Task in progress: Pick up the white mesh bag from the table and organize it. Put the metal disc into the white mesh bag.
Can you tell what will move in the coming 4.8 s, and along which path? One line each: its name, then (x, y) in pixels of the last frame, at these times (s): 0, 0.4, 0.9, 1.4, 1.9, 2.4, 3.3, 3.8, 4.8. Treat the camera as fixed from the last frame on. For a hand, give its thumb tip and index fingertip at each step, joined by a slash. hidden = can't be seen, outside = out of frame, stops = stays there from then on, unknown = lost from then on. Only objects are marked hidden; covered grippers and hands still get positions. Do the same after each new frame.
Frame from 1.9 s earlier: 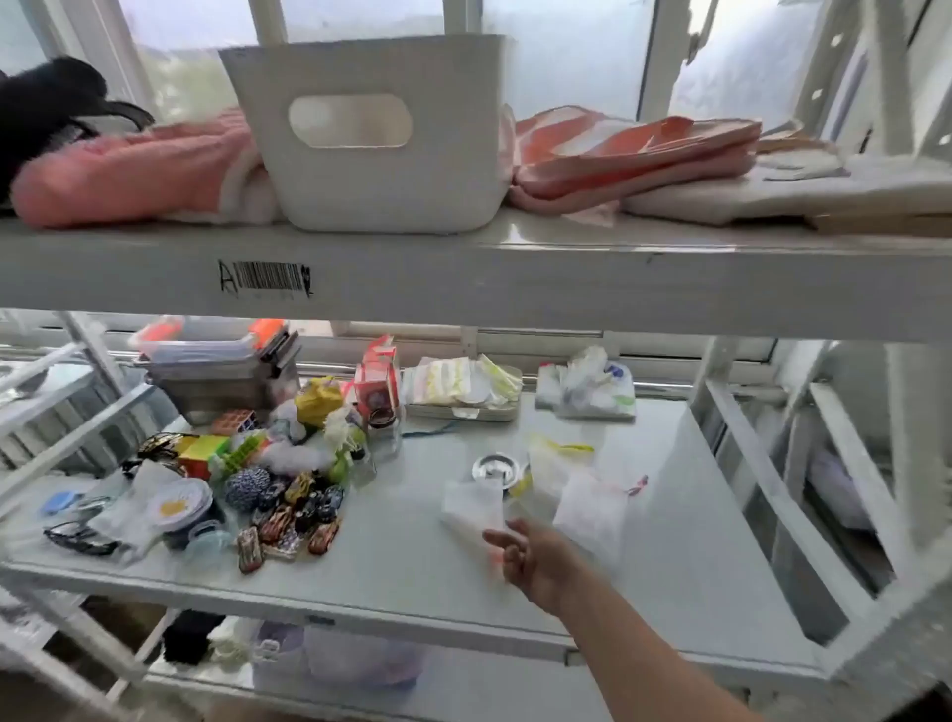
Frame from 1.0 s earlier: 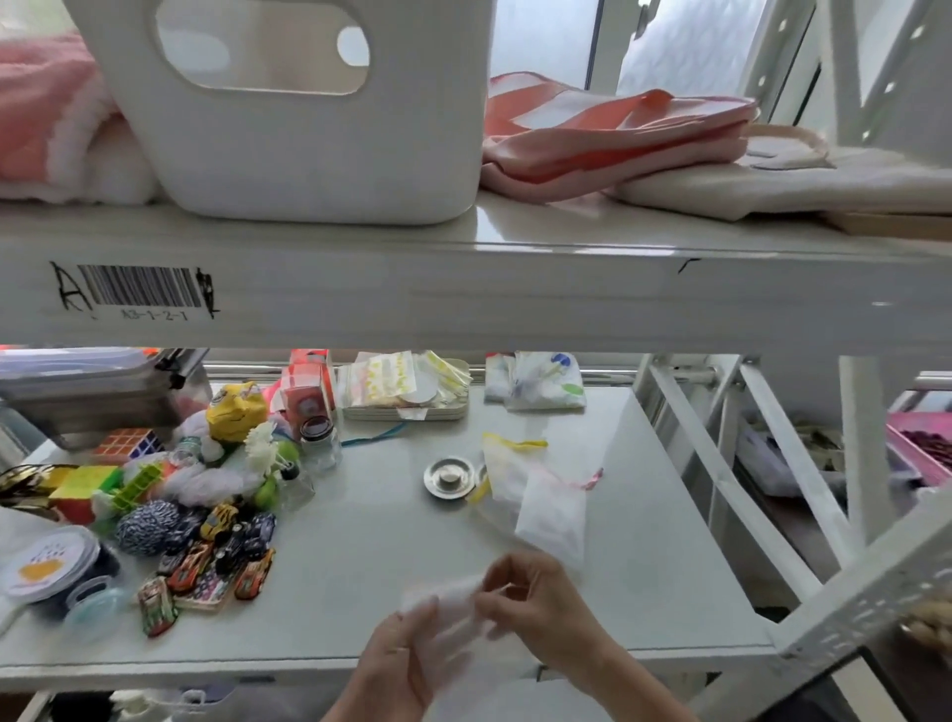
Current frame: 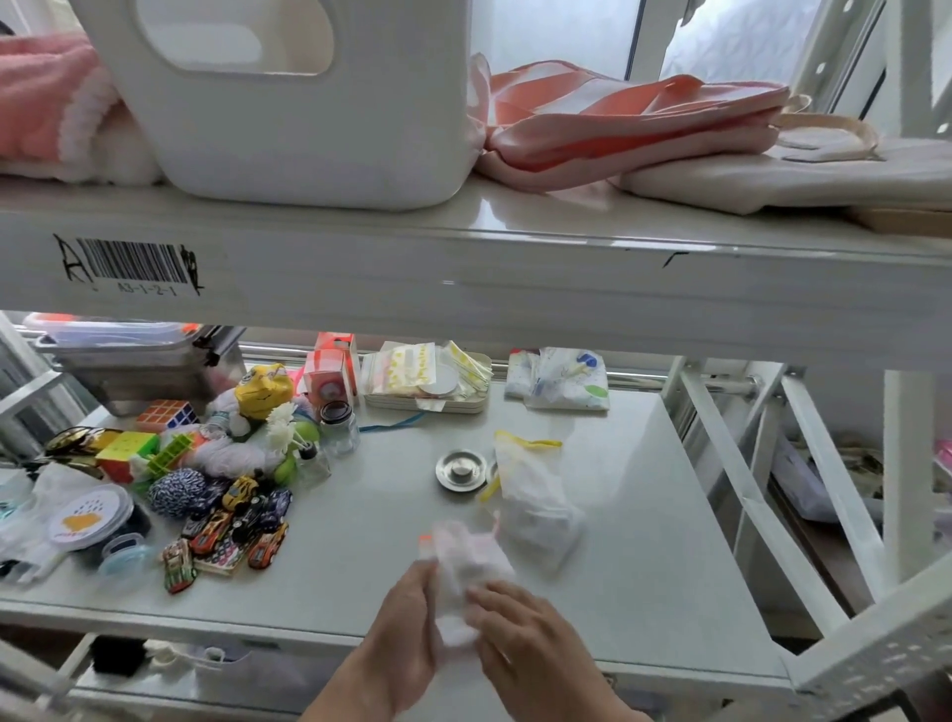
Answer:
white mesh bag with orange trim: (431, 548) (399, 575) (390, 576) (388, 559) (371, 574) (380, 570) hidden hidden hidden
white mesh bag with pink trim: (470, 578) (452, 623) (447, 620) hidden hidden hidden hidden hidden hidden
white mesh bag with yellow trim: (530, 470) (530, 470) (527, 462) (445, 580) (437, 605) (432, 599) (378, 577) (377, 574) (360, 561)
small white mesh bag with yellow trim: (535, 524) (535, 524) (535, 524) (535, 524) (507, 497) (450, 537) (410, 646) (428, 595) (342, 533)
medium metal disc: hidden hidden hidden (509, 474) (509, 474) (509, 474) (509, 474) (509, 474) (382, 613)
large metal disc: hidden hidden hidden hidden hidden (538, 521) (532, 525) (415, 624) hidden
left hand: (444, 560)/(484, 578) (437, 607)/(457, 619) (427, 601)/(450, 609) (420, 566)/(455, 586) (425, 594)/(441, 590) (429, 591)/(448, 589) (416, 605)/(431, 579) (431, 610)/(443, 606) (383, 568)/(418, 578)
right hand: (478, 652)/(463, 637) (515, 530)/(521, 489) (526, 506)/(526, 491) (443, 629)/(440, 623) (544, 574)/(538, 544) (467, 556)/(470, 560) (531, 547)/(545, 519) (423, 628)/(430, 591) (366, 670)/(375, 576)

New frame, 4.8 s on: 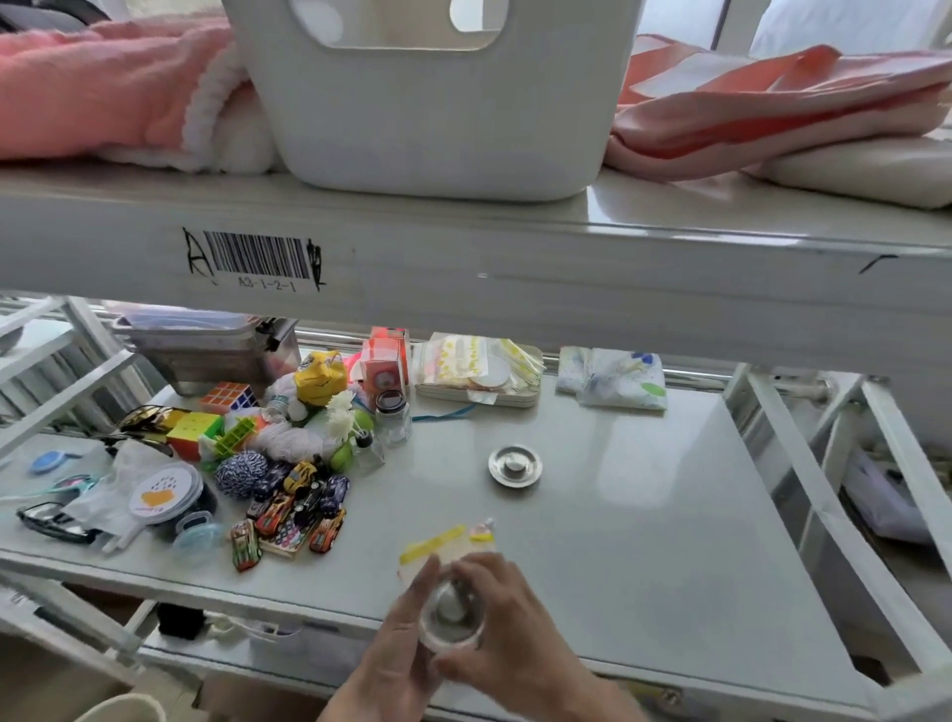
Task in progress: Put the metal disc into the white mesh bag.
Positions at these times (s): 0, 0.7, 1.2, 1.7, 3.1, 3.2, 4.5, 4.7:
white mesh bag with yellow trim: (424, 554) (372, 556) (361, 581) (326, 609) (380, 540) stops
small white mesh bag with yellow trim: (464, 548) (418, 583) (375, 595) (355, 657) (404, 554) (405, 557) (435, 590) (443, 598)
small metal disc: (515, 466) (503, 468) (419, 629) (479, 547) (510, 447) stops
medium metal disc: (452, 610) (406, 625) (372, 633) (358, 688) (433, 607) (432, 614) (504, 504) (504, 504)
large metal disc: hidden (418, 646) (380, 678) (376, 709) hidden hidden (418, 615) (427, 610)
left hand: (450, 565)/(481, 575) (423, 638)/(431, 593) (407, 661)/(413, 619) outside/(396, 646) (404, 565)/(432, 576) (397, 573)/(433, 582) (403, 598)/(416, 593) (411, 598)/(423, 588)
right hand: (436, 666)/(441, 571) (496, 486)/(516, 446) (393, 674)/(424, 572) (495, 563)/(498, 563) (447, 608)/(451, 592) (447, 617)/(453, 610) (548, 527)/(536, 525) (474, 555)/(472, 567)

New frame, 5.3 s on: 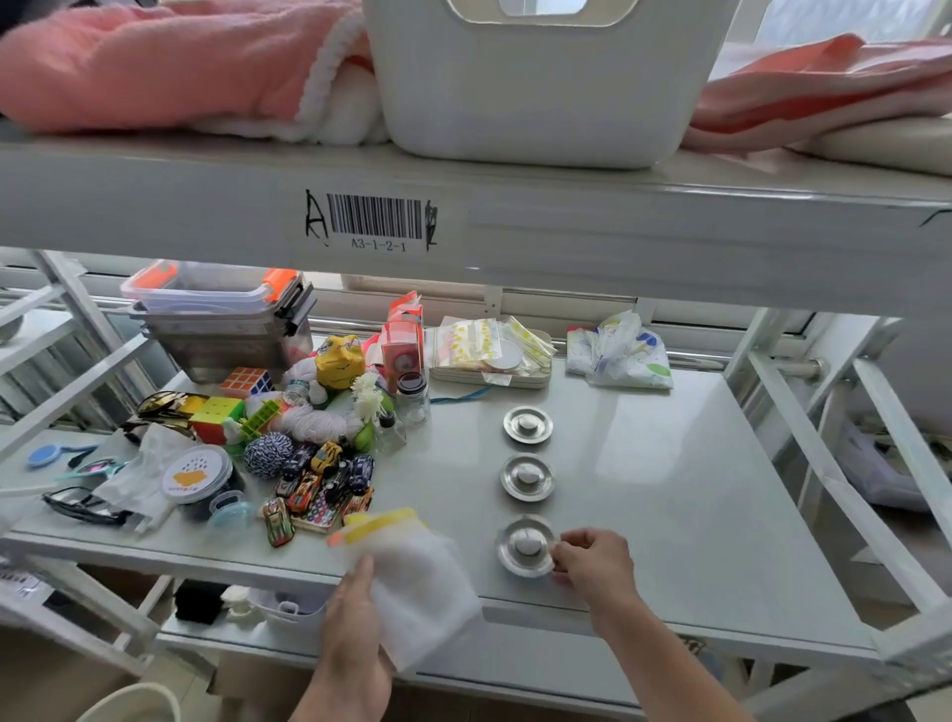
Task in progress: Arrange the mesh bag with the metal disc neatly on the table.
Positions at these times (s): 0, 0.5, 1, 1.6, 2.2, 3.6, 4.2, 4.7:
white mesh bag with orange trim: (339, 543) (383, 549) (472, 545) (452, 533) (479, 518) (564, 559) (614, 547) (577, 601)
white mesh bag with pink trim: hidden hidden hidden hidden hidden (609, 626) (643, 619) (673, 554)
white mesh bag with yellow trim: (364, 525) (414, 539) (494, 607) (507, 597) (530, 587) (698, 461) (705, 454) (705, 454)
small white mesh bag with yellow trim: (415, 585) (460, 616) (557, 622) (614, 436) (604, 444) stops
left hand: (365, 554)/(387, 550) (429, 583)/(447, 568) (506, 567)/(533, 569) (470, 553)/(481, 551) (503, 542)/(518, 536) (563, 578)/(583, 582) (624, 569)/(624, 569) (514, 543)/(547, 570)
right hand: (552, 553)/(557, 552) (541, 546)/(541, 575) (588, 592)/(584, 590) (633, 427)/(637, 432) (639, 445)/(652, 444) (731, 480)/(738, 467) (650, 583)/(648, 613) (677, 518)/(666, 526)

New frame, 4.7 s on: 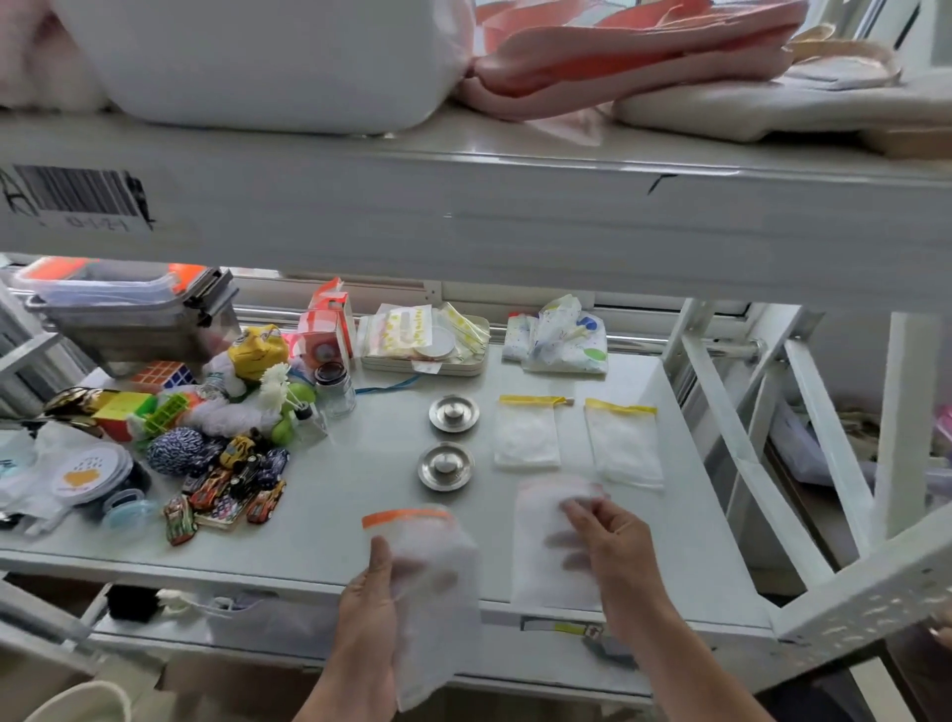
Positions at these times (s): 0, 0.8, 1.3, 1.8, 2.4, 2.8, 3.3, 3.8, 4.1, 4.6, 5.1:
white mesh bag with orange trim: (428, 595) (479, 611) (645, 553) stops
white mesh bag with pink trim: (558, 542) (532, 538) stops
left hand: (390, 536)/(432, 562) (449, 534)/(480, 574) (629, 547)/(603, 521) (625, 556)/(600, 512) (564, 482)/(553, 454) (550, 483)/(545, 447) (559, 594)/(549, 548) (486, 514)/(492, 477) (437, 481)/(449, 439) (445, 469)/(460, 439) (449, 470)/(458, 439)
right hand: (569, 506)/(557, 513) (558, 543)/(569, 552) (670, 530)/(698, 505) (676, 549)/(686, 517) (617, 468)/(618, 442) (629, 476)/(633, 438) (617, 590)/(622, 552) (558, 577)/(567, 521) (410, 642)/(419, 570) (396, 625)/(419, 566) (394, 627)/(416, 567)

